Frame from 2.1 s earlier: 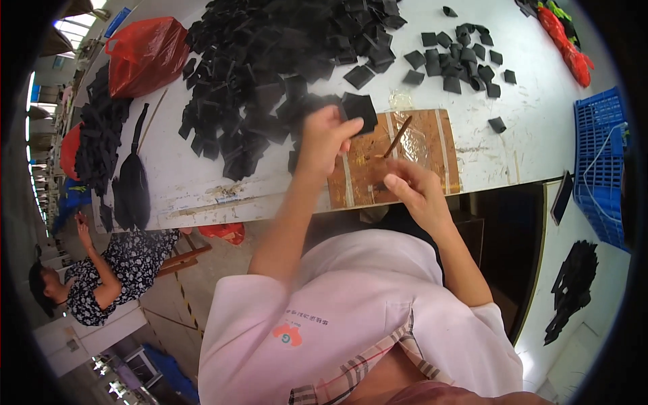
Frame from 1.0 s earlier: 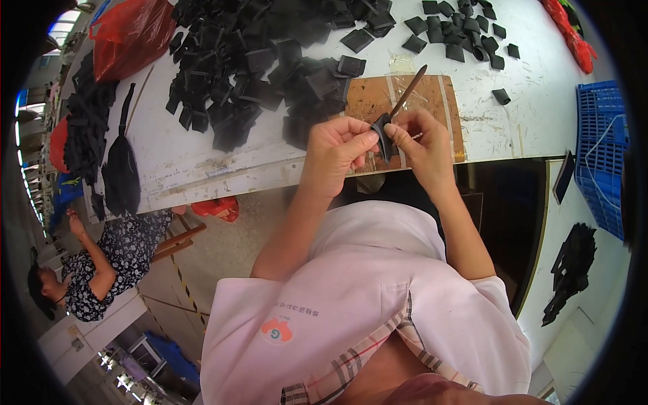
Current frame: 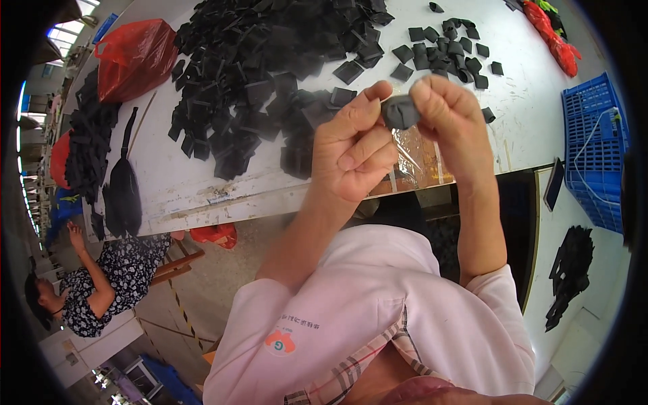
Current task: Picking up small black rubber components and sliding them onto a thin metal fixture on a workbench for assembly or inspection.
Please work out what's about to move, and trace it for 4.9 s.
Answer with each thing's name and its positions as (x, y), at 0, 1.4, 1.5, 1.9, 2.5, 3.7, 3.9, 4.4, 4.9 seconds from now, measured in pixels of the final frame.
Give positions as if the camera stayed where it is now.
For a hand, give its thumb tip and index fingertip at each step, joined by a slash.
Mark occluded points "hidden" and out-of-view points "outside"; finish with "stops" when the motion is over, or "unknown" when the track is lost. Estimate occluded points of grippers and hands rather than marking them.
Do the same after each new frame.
black rubber sleeve: (400, 112) (388, 112) (386, 111) (398, 94) hidden hidden hidden hidden hidden
black rubber sleeve: hidden hidden hidden hidden (356, 97) (381, 150) (384, 154) (393, 130) (396, 116)
left hand: (367, 102)/(389, 87) (376, 110)/(377, 93) (382, 106)/(384, 92) (377, 104)/(374, 102) (351, 99)/(354, 95) (379, 156)/(378, 156) (369, 150)/(365, 143) (362, 126)/(368, 118) (390, 111)/(388, 77)
right hand: (415, 83)/(415, 116) (400, 119)/(407, 115) (397, 122)/(404, 118) (414, 101)/(413, 105) (404, 154)/(394, 168) (385, 158)/(388, 154) (392, 154)/(395, 150) (401, 111)/(405, 133) (417, 113)/(416, 98)

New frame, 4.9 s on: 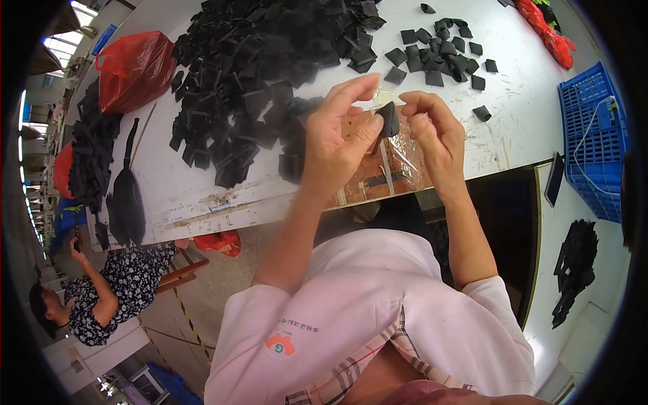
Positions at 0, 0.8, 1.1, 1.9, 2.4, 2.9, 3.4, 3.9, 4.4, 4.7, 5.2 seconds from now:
black rubber sleeve: hidden hidden hidden hidden (364, 143) (372, 169) (374, 171) (375, 153) (374, 146) (383, 113) (398, 118)
left hand: (379, 116)/(375, 82) (351, 110)/(353, 107) (355, 115)/(356, 114) (333, 96)/(323, 92) (359, 145)/(350, 127) (357, 159)/(361, 158) (372, 163)/(371, 165) (360, 155)/(348, 144) (362, 144)/(356, 129) (363, 114)/(365, 92) (383, 117)/(389, 102)
right hand: (406, 117)/(406, 101) (391, 117)/(396, 114) (390, 120)/(395, 115) (438, 121)/(419, 133) (367, 155)/(368, 157) (383, 151)/(377, 157) (381, 160)/(381, 159) (384, 159)/(385, 152) (393, 134)/(393, 156) (387, 92)/(390, 115) (389, 127)/(403, 109)

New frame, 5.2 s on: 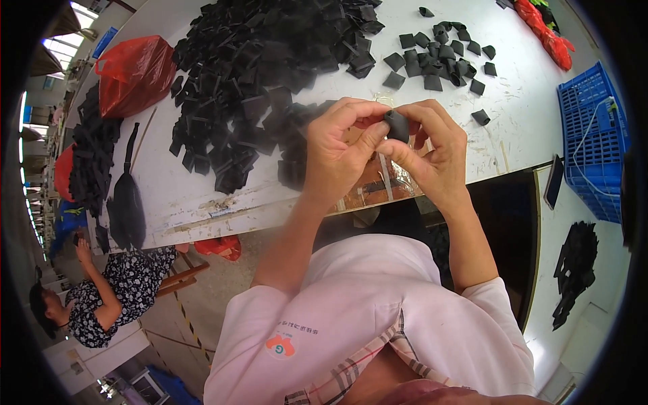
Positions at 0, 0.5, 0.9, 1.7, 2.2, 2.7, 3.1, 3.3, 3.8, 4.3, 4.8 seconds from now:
black rubber sleeve: (396, 127) (391, 123) (398, 120) (384, 121) (377, 122) (372, 122) (478, 24) hidden hidden hidden hidden
black rubber sleeve: hidden hidden hidden hidden hidden hidden hidden hidden (344, 122) (341, 141) (326, 154)
left hand: (381, 124)/(387, 110) (383, 123)/(391, 108) (389, 119)/(398, 112) (372, 112)/(378, 99) (357, 120)/(365, 109) (374, 133)/(377, 133) (366, 84)/(361, 79) (367, 75)/(362, 69) (329, 135)/(340, 129) (316, 150)/(314, 142) (319, 142)/(317, 141)
right hand: (387, 134)/(401, 116) (381, 132)/(399, 136) (384, 132)/(397, 132) (379, 143)/(388, 127) (388, 127)/(396, 125) (384, 128)/(391, 126) (472, 75)/(449, 78) (448, 163)/(431, 171) (359, 153)/(355, 168) (353, 145)/(352, 154) (343, 156)/(354, 152)

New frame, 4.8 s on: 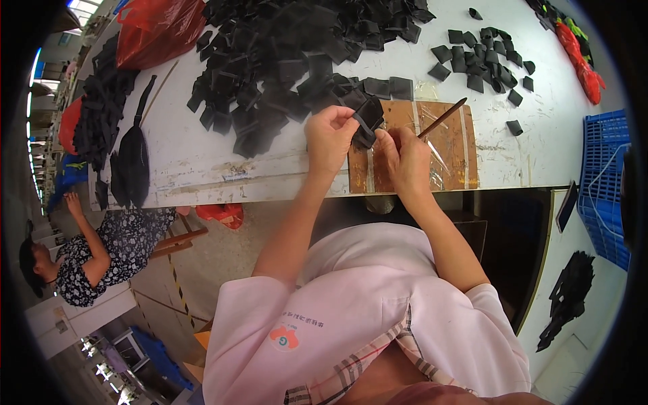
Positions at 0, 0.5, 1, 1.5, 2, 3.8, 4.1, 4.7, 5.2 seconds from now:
black rubber sleeve: (363, 132) (391, 140) (419, 158) (432, 111) (432, 108) (535, 79) stops
black rubber sleeve: hidden hidden hidden hidden hidden (413, 151) (416, 174) (424, 155) (424, 158)
left hand: (357, 118)/(355, 116) (375, 143)/(371, 133) (404, 144)/(414, 137) (432, 107)/(433, 98) (439, 99)/(441, 92) (397, 137)/(406, 137) (400, 157)/(404, 153) (418, 160)/(416, 157) (416, 155)/(417, 139)
right hand: (380, 137)/(391, 135) (396, 147)/(400, 139) (436, 146)/(432, 162) (449, 103)/(436, 118) (429, 126)/(458, 105) (425, 150)/(419, 144) (430, 157)/(427, 160) (426, 161)/(431, 159) (443, 154)/(436, 159)

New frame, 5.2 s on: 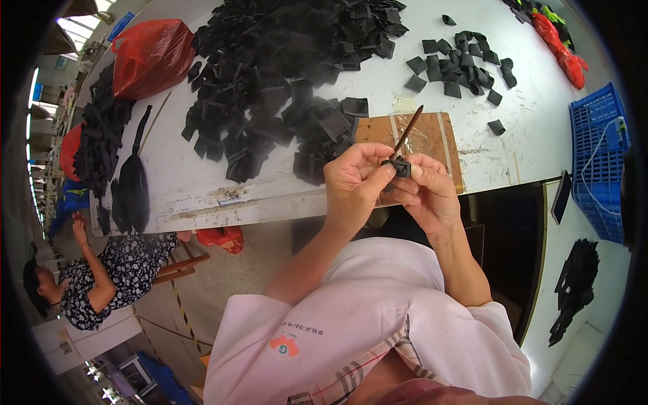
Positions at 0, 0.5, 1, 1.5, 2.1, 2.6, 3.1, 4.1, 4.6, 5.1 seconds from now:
black rubber sleeve: (399, 168) (408, 128) (413, 128) (399, 121) (399, 122) (402, 122) hidden hidden hidden hidden
black rubber sleeve: (355, 107) (355, 107) (355, 107) (355, 107) (355, 107) (355, 107) (365, 115) (387, 135) (395, 147) (397, 155)
left hand: (391, 166)/(390, 151) (384, 122)/(393, 118) (411, 115)/(413, 101) (372, 115)/(378, 109) (369, 117)/(375, 110) (377, 120)/(379, 113) (369, 121)/(359, 114) (373, 121)/(378, 125) (395, 158)/(392, 153) (390, 163)/(385, 144)
right hand: (416, 162)/(411, 167) (414, 108)/(413, 125) (411, 142)/(426, 120) (410, 134)/(411, 124) (425, 120)/(427, 111) (411, 125)/(416, 123) (449, 139)/(431, 153) (393, 166)/(400, 161) (406, 162)/(407, 156) (407, 159)/(408, 153)

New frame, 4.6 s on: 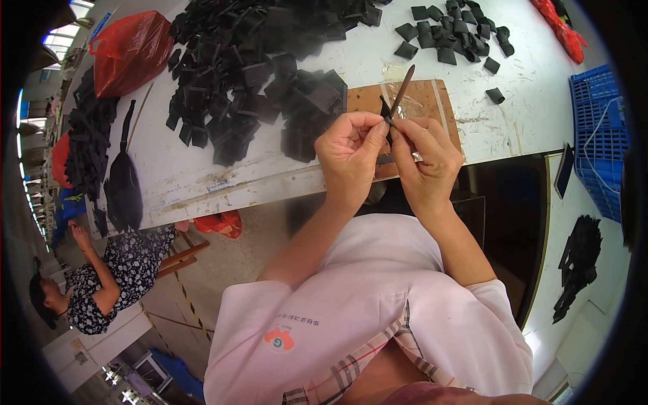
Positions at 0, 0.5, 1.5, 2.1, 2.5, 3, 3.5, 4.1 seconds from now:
black rubber sleeve: (387, 115) (389, 123) (405, 129) (411, 80) (397, 81) (396, 92) (409, 89) (390, 83)
left hand: (387, 126)/(383, 122) (381, 133)/(374, 111) (388, 120)/(388, 102) (390, 61)/(395, 52) (375, 60)/(383, 52) (380, 77)/(390, 64) (398, 78)/(399, 67) (381, 76)/(382, 66)
right hand: (399, 131)/(400, 124) (401, 128)/(402, 121) (433, 116)/(420, 125) (433, 59)/(415, 80) (420, 52)/(419, 83) (411, 65)/(408, 93) (391, 110)/(411, 80) (404, 96)/(410, 96)

